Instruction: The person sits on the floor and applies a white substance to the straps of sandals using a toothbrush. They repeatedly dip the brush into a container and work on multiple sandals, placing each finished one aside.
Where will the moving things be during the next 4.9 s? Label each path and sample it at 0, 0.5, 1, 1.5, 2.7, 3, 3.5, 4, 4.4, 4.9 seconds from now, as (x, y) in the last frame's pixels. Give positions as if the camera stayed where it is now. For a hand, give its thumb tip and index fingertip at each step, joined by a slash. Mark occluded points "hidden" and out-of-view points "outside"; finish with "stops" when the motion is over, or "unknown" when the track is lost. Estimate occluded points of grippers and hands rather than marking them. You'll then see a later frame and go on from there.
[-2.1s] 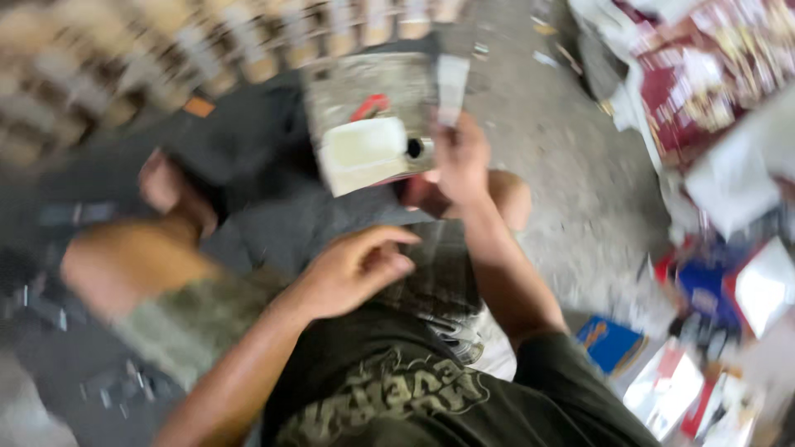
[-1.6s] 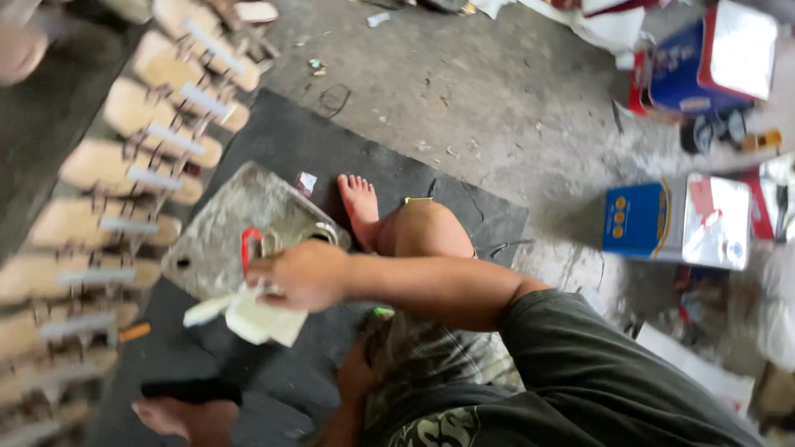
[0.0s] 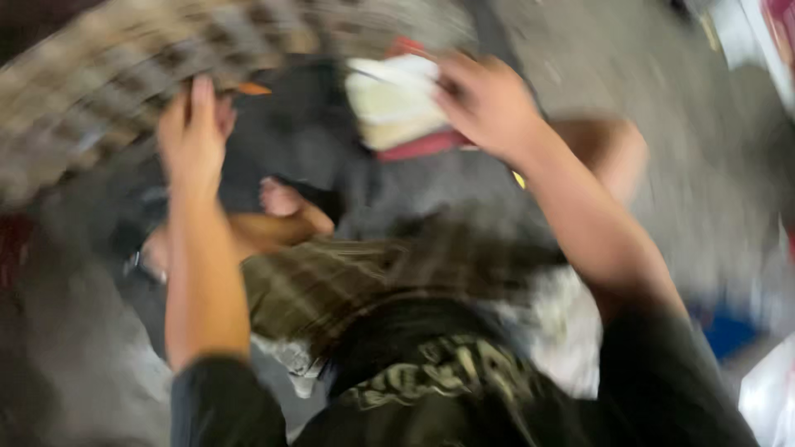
white and blue toothbrush: (416, 77) (414, 160) (410, 136) (430, 142) (407, 69) (451, 97) (401, 173) (395, 172) (395, 181) (400, 177)
tan sandal with brown straps: hidden hidden outside (365, 109) (324, 155) (311, 158) (335, 144) (326, 143) (336, 154) (341, 172)
right hand: (435, 93)/(427, 72) (424, 172)/(425, 166) (384, 176)/(387, 170) (390, 201)/(416, 167) (420, 68)/(409, 65) (462, 92)/(453, 87) (413, 183)/(406, 171) (408, 179)/(403, 167) (403, 186)/(396, 174) (408, 178)/(403, 167)

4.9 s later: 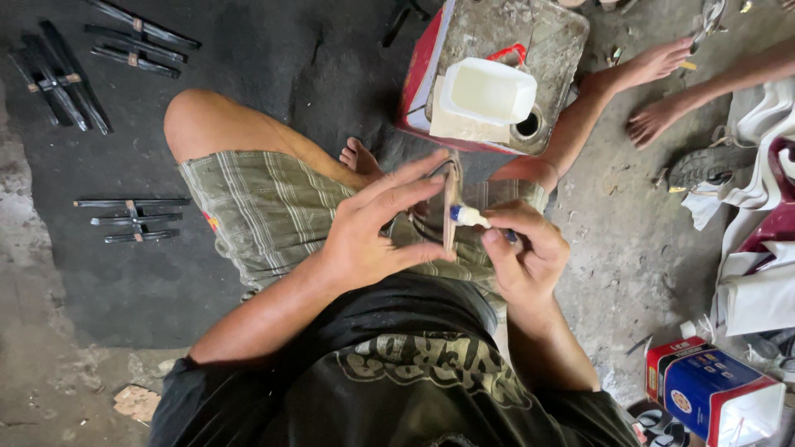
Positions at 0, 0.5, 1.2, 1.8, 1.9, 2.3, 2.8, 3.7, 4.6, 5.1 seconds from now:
white and blue toothbrush: (484, 222) (491, 238) (501, 224) (578, 214) (535, 118) (520, 98) (496, 201) (493, 229) (492, 245) (499, 257)
tan sandal with brown straps: (447, 201) (451, 214) (464, 243) (447, 251) (438, 262) (431, 261) (450, 243) stops
left hand: (446, 263)/(441, 185) (454, 275)/(444, 170) (458, 278)/(459, 159) (427, 221)/(444, 164) (420, 205)/(444, 178) (395, 188)/(430, 183) (432, 194)/(432, 142) (442, 203)/(438, 140) (438, 200)/(429, 141) (436, 196)/(432, 141)
right hand: (491, 227)/(494, 216) (495, 241)/(500, 229) (510, 223)/(516, 214) (562, 210)/(562, 199) (553, 150)/(555, 139) (524, 97)/(520, 92) (506, 205)/(507, 194) (505, 225)/(510, 217) (499, 244)/(502, 234) (513, 249)/(517, 242)

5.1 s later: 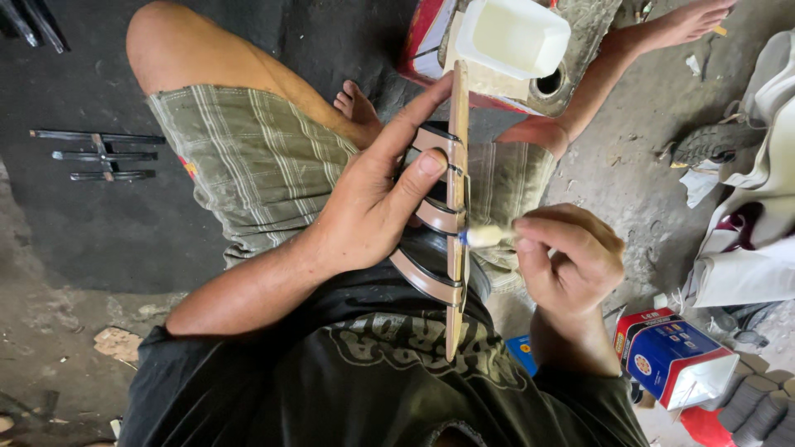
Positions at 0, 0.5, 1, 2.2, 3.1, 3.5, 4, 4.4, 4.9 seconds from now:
white and blue toothbrush: (503, 235) (471, 263) (456, 264) (538, 117) (492, 225) (499, 230) (496, 246) (497, 254) (521, 203)
tan sandal with brown straps: (452, 214) (431, 201) (420, 246) (400, 143) (420, 140) (426, 144) (418, 134) (413, 128) (466, 116)
left hand: (441, 162)/(442, 93) (409, 140)/(421, 81) (388, 196)/(431, 164) (399, 202)/(343, 44) (436, 210)/(354, 28) (437, 219)/(360, 38) (431, 211)/(349, 22) (419, 191)/(329, 23) (434, 149)/(403, 38)
right hand: (519, 226)/(525, 219) (487, 244)/(487, 237) (472, 250)/(467, 246) (555, 123)/(551, 117) (503, 222)/(507, 213) (516, 228)/(520, 218) (506, 239)/(508, 227) (506, 250)/(511, 237) (494, 169)/(525, 172)

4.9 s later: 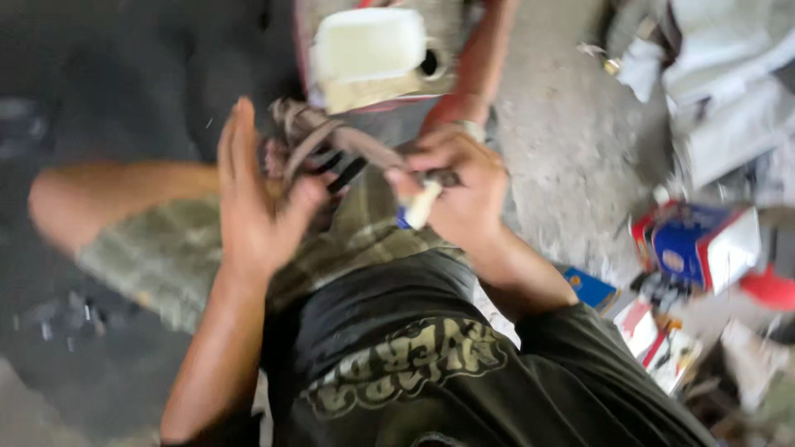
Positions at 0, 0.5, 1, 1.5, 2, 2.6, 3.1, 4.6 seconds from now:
white and blue toothbrush: (430, 192) (422, 106) (399, 30) (399, 188) (383, 212) (391, 163) (401, 152) (410, 179)
tan sandal with brown straps: (342, 143) (310, 149) (272, 139) (313, 153) (314, 151) (356, 199) (359, 226) (338, 233)
left hand: (333, 182)/(250, 105) (340, 181)/(268, 124) (295, 171)/(236, 125) (320, 192)/(300, 200) (322, 189)/(318, 186) (359, 228)/(329, 168) (356, 242)/(324, 156) (319, 214)/(268, 120)
right hand: (392, 175)/(419, 165) (419, 122)/(429, 98) (401, 40)/(387, 28) (406, 189)/(394, 177) (392, 217)/(386, 208) (401, 178)/(400, 158) (409, 163)/(411, 145) (419, 179)/(421, 170)

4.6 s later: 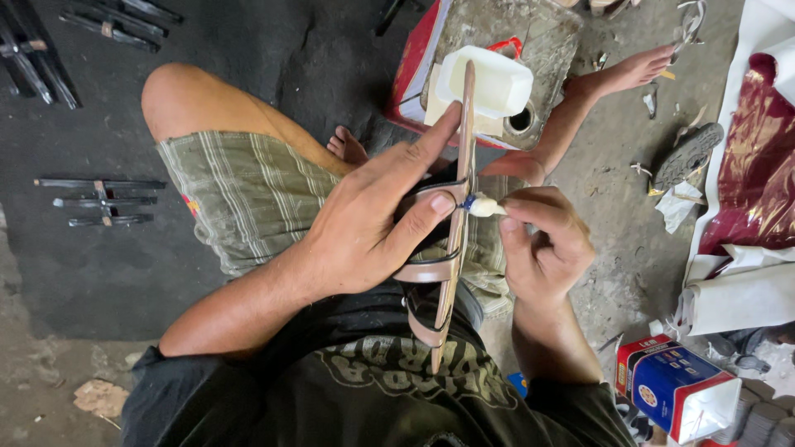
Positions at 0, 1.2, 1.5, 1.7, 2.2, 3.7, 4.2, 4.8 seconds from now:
white and blue toothbrush: (499, 210) (485, 257) (475, 263) (471, 278) (478, 276) (554, 147) (654, 166) (714, 225)
tan sandal with brown straps: (453, 223) (441, 205) (437, 202) (434, 203) (434, 201) (442, 176) (480, 189) (516, 228)
left hand: (447, 200)/(443, 109) (429, 191)/(414, 105) (428, 187)/(411, 102) (412, 185)/(398, 110) (414, 181)/(403, 110) (417, 201)/(363, 120) (429, 260)/(432, 215) (426, 182)/(437, 81)
right hand: (507, 213)/(514, 206) (495, 255)/(497, 246) (482, 257)/(486, 251) (478, 270)/(482, 264) (484, 273)/(490, 261) (537, 194)/(504, 163) (604, 191)/(593, 197) (616, 268)/(652, 241)

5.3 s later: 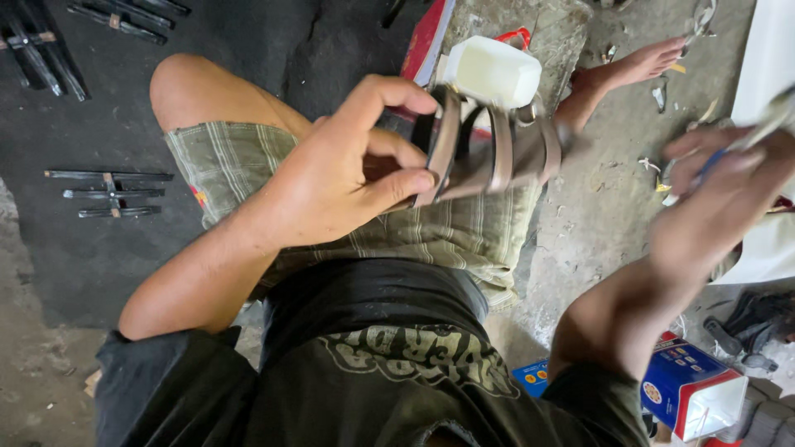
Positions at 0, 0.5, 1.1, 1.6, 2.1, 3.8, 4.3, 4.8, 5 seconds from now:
white and blue toothbrush: (743, 142) (488, 201) (576, 134) (554, 144) (559, 143) (537, 144) (537, 157) (529, 182) (522, 148)
tan sandal with brown straps: (484, 155) (494, 137) (518, 235) (497, 224) (517, 194) hidden hidden hidden hidden
left hand: (422, 182)/(421, 109) (415, 165)/(399, 90) (435, 205)/(453, 169) (417, 192)/(425, 176) (436, 200)/(427, 121) unknown
right hand: (722, 159)/(716, 144) (495, 206)/(504, 198) (554, 186)/(542, 168) (544, 182)/(525, 162) (554, 175)/(527, 145) (487, 158)/(505, 153) (493, 163)/(511, 152) (487, 185)/(501, 180) (481, 157)/(484, 138)

